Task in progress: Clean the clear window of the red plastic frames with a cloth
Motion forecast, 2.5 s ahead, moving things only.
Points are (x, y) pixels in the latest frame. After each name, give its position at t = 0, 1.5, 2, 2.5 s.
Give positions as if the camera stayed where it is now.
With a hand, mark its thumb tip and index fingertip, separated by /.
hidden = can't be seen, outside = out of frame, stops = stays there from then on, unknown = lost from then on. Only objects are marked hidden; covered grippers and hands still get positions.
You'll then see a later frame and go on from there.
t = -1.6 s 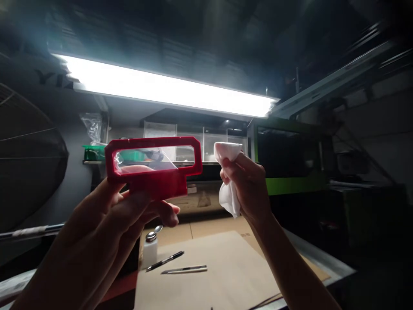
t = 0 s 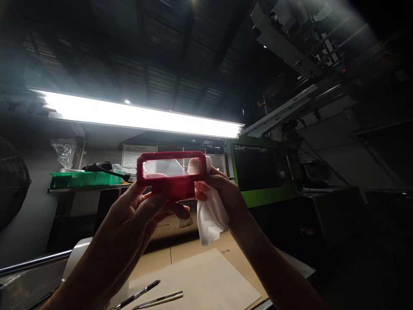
red plastic frame with clear window: (172, 174) (165, 180) (163, 184) (158, 188)
white cloth: (210, 211) (234, 195) (185, 224) (180, 226)
left hand: (171, 187)/(173, 182) (166, 193)/(166, 185) (165, 206)/(157, 175) (152, 221)/(141, 178)
right hand: (202, 178)/(199, 176) (230, 184)/(225, 187) (191, 231)/(178, 243) (187, 233)/(175, 244)

